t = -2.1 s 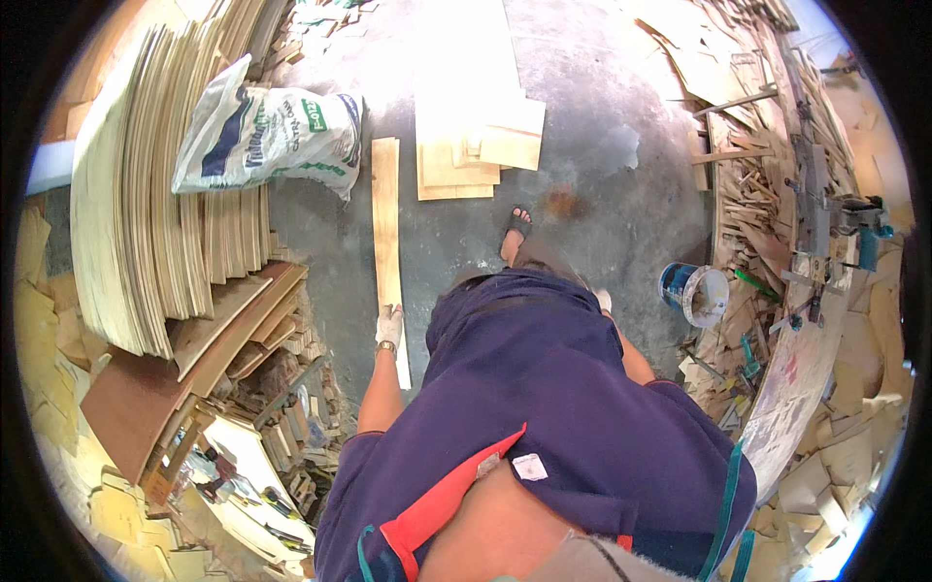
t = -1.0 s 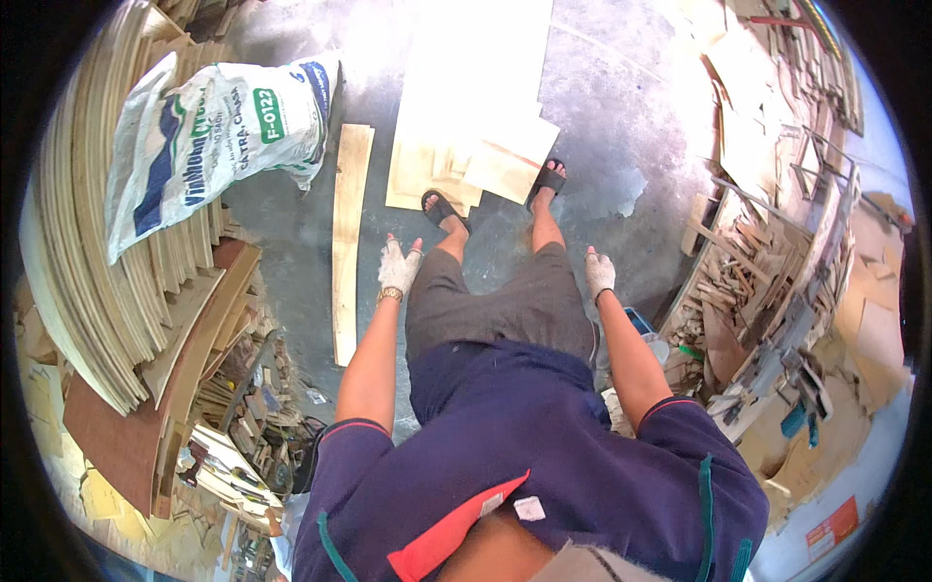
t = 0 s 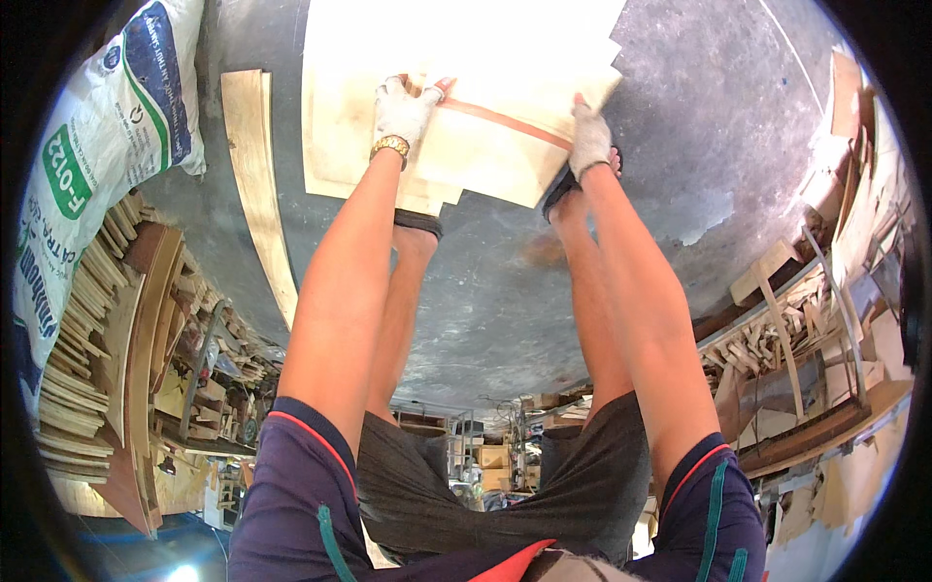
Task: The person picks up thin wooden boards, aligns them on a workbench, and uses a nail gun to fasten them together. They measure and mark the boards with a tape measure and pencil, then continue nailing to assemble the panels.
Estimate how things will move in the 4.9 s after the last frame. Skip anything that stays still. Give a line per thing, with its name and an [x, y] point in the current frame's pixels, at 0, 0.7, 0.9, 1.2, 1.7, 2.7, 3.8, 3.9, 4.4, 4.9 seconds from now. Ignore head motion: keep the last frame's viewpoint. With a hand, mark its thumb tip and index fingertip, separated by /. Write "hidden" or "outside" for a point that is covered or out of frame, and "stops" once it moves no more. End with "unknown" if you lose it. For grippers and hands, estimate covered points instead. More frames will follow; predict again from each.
stack of short plywood boards: [502, 128] [492, 119] [487, 130] [470, 211] [584, 438] [600, 543] [666, 493] [666, 493] [666, 493] hidden
short board with red stripe: [507, 131] [500, 122] [494, 129] [470, 219] [577, 444] [602, 542] [666, 493] [666, 493] [666, 493] hidden
left hand: [448, 86]/[396, 79] [463, 102]/[416, 96] [458, 109]/[414, 108] [428, 184]/[398, 180] [436, 358]/[362, 295] [470, 391]/[443, 334] [409, 428]/[391, 404] [395, 414]/[386, 393] [382, 403]/[368, 373] [411, 415]/[386, 396]
right hand: [576, 92]/[570, 105] [564, 112]/[557, 130] [553, 132]/[559, 145] [523, 217]/[529, 223] [587, 483]/[595, 436] [578, 522]/[579, 515] [670, 447]/[676, 447] [626, 455]/[638, 445] [499, 420]/[517, 400] [544, 224]/[568, 223]

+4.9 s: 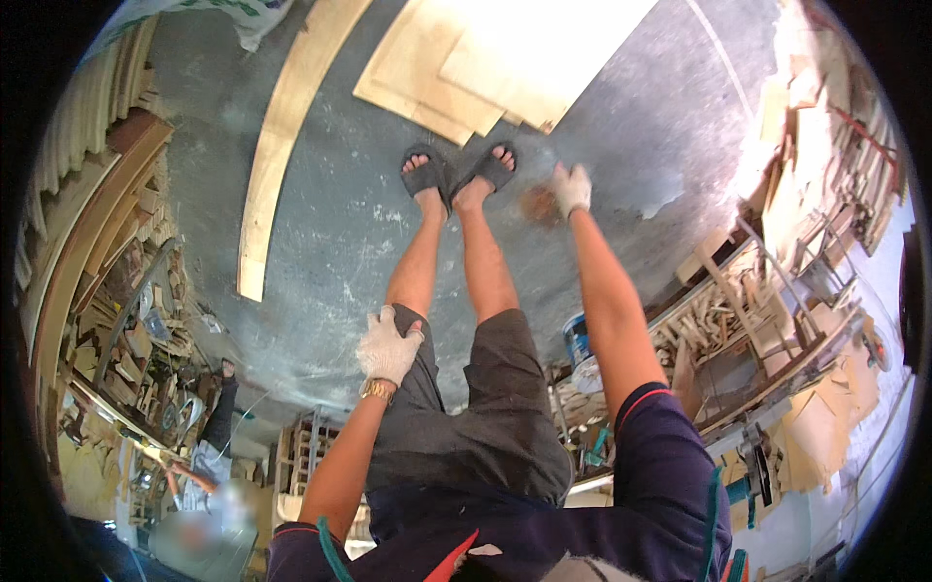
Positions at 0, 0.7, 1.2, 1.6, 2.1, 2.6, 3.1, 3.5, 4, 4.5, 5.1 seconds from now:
stack of long plywood boards: [502, 51] [462, 85] [453, 87] [443, 85] [438, 100] [475, 95] [463, 91] [460, 93] [482, 103] [577, 95] [627, 250]
left hand: [417, 330]/[386, 311] [397, 328]/[370, 301] [392, 330]/[365, 299] [379, 277]/[350, 256] [384, 100]/[395, 115] [447, 98]/[445, 109] [411, 27]/[397, 30] [428, 21]/[397, 31] [443, 44]/[436, 45] [438, 197]/[389, 206] [353, 304]/[327, 158]
right hand: [554, 163]/[567, 171] [507, 106]/[509, 123] [478, 113]/[486, 119] [467, 129]/[485, 143] [473, 113]/[472, 129] [543, 102]/[534, 119] [548, 86]/[540, 91] [541, 76]/[535, 90] [568, 94]/[560, 116] [593, 244]/[575, 269] [647, 387]/[640, 366]

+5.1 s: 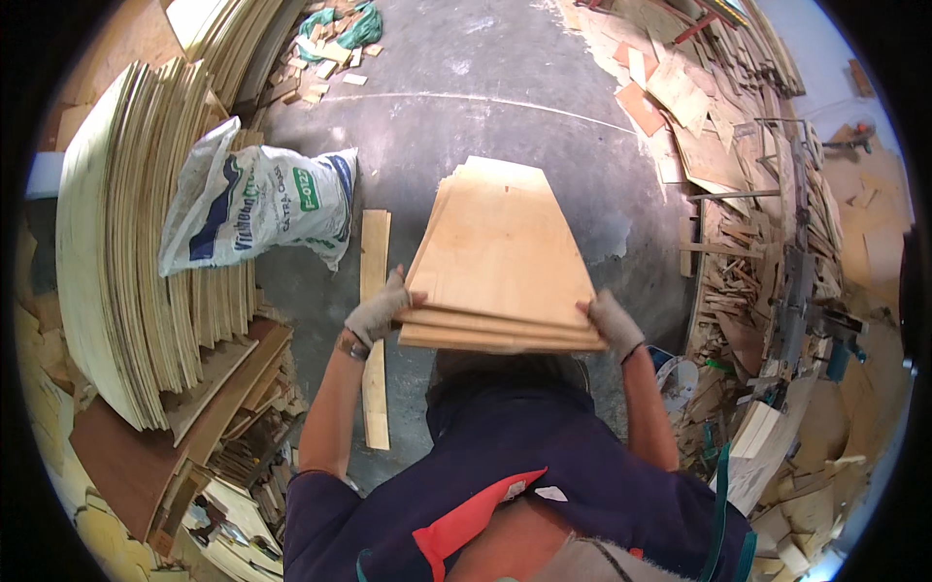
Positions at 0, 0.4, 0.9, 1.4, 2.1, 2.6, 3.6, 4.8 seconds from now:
stack of long plywood boards: [498, 250] [541, 138] [528, 92] [532, 75] [556, 61] [596, 101] [627, 217] [540, 296]
left hand: [420, 289]/[405, 272] [428, 79]/[446, 111] [413, 79]/[400, 68] [413, 54]/[419, 42] [461, 10]/[465, 23] [550, 58]/[540, 44] [639, 186]/[656, 163] [508, 180]/[502, 189]
right hand: [578, 301]/[581, 301] [649, 141]/[635, 144] [646, 98]/[628, 101] [674, 102]/[619, 90] [679, 132]/[643, 113] [697, 207]/[658, 172] [670, 320]/[668, 308] [716, 321]/[697, 332]

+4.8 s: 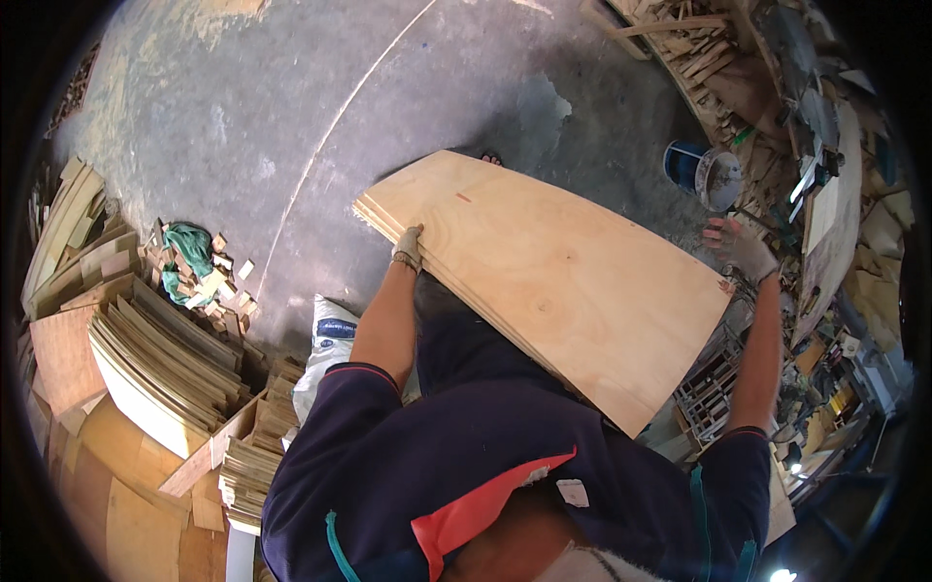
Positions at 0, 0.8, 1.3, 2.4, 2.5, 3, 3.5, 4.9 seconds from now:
stack of long plywood boards: [546, 276] [521, 266] [502, 212] [681, 320] [707, 305] [768, 320] [763, 321] [829, 244]
left hand: [422, 223]/[427, 226] [406, 214]/[419, 213] [351, 178]/[384, 167] [629, 228]/[642, 230] [671, 237]/[677, 236] [754, 293]/[751, 303] [743, 301]/[739, 314] [819, 237]/[820, 221]
right hand: [724, 213]/[709, 224] [579, 219]/[600, 224] [563, 213]/[592, 201] [656, 431]/[664, 434] [653, 432]/[662, 438] [655, 444]/[644, 454] [689, 430]/[679, 444] [801, 301]/[795, 307]

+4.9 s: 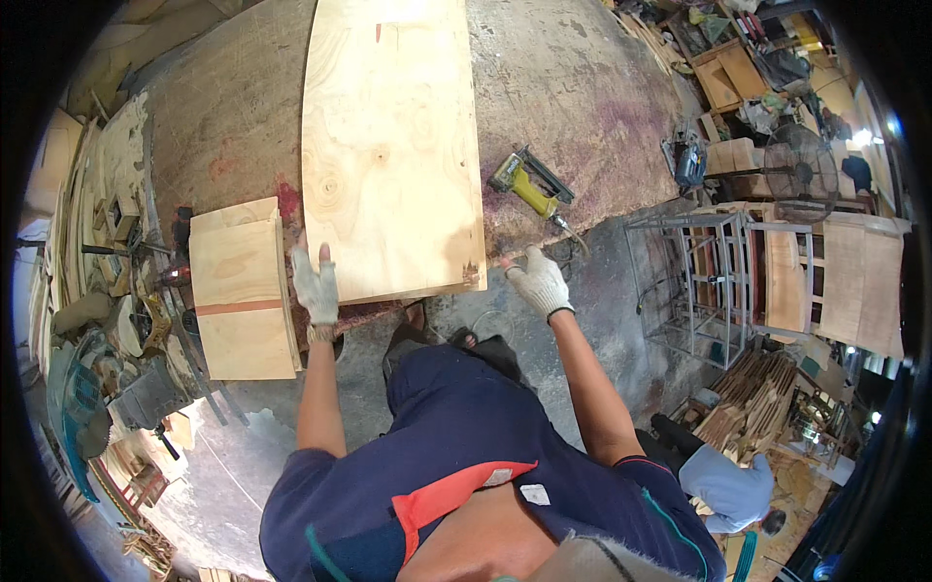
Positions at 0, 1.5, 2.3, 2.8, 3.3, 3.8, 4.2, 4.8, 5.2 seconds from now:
stack of long plywood boards: [390, 145] [402, 121] [430, 127] [434, 140] [456, 204] [496, 228] [539, 231] [491, 215] [491, 213]
left hand: [328, 245]/[303, 232] [328, 238]/[307, 254] [393, 255]/[365, 259] [377, 271]/[362, 279] [406, 332]/[403, 340] [472, 364]/[448, 350] [536, 377]/[510, 367] [429, 348]/[410, 341] [433, 356]/[413, 347]
right hand: [503, 261]/[530, 257] [477, 262]/[484, 259] [514, 252]/[526, 269] [518, 253]/[508, 268] [536, 323]/[524, 331] [537, 300]/[519, 311] [520, 307]/[488, 304] [544, 313]/[539, 324] [540, 314]/[538, 324]

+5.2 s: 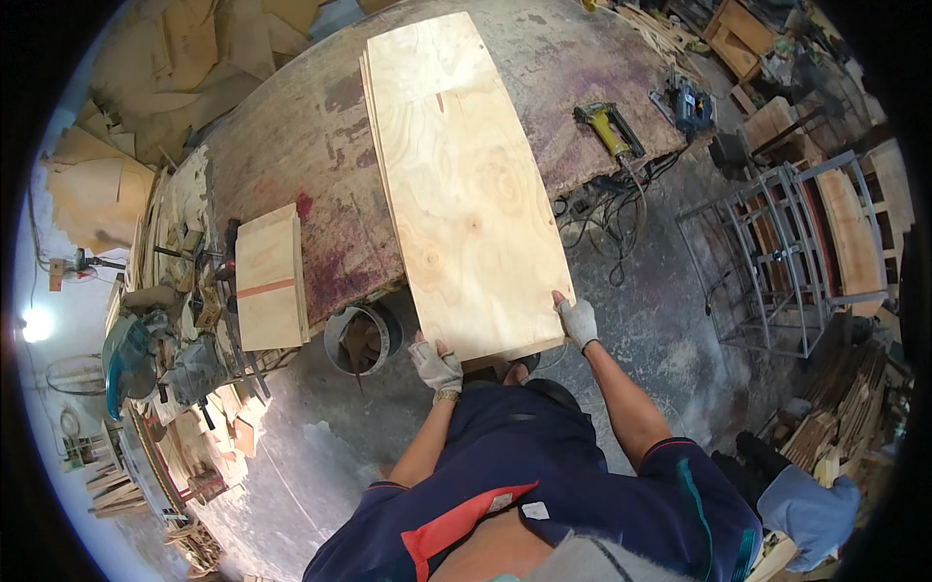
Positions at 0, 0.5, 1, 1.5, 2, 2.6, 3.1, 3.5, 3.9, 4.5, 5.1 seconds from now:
stack of long plywood boards: [466, 189] [469, 164] [480, 91] [485, 117] [494, 104] [478, 81] stops
short board with red stripe: [268, 285] [268, 285] [268, 285] [268, 285] [268, 285] [268, 285] [268, 285] [267, 282] [392, 211] [452, 181] [451, 182]
left hand: [438, 340]/[420, 332] [378, 318]/[369, 303] [410, 196]/[398, 195] [435, 189]/[417, 159] [432, 178]/[426, 150] [357, 207]/[346, 209] [294, 353]/[302, 361] [267, 342]/[267, 353] [325, 262]/[321, 264] [384, 175]/[373, 180] [384, 179]/[369, 184]
right hand: [553, 295]/[559, 311] [507, 321]/[511, 334] [567, 197]/[564, 229] [550, 187]/[565, 163] [529, 192]/[535, 154] [550, 154]/[570, 153] [553, 152]/[558, 163] [537, 160]/[538, 171] [501, 149]/[500, 163] [517, 182]/[534, 172] [533, 145]/[538, 142]

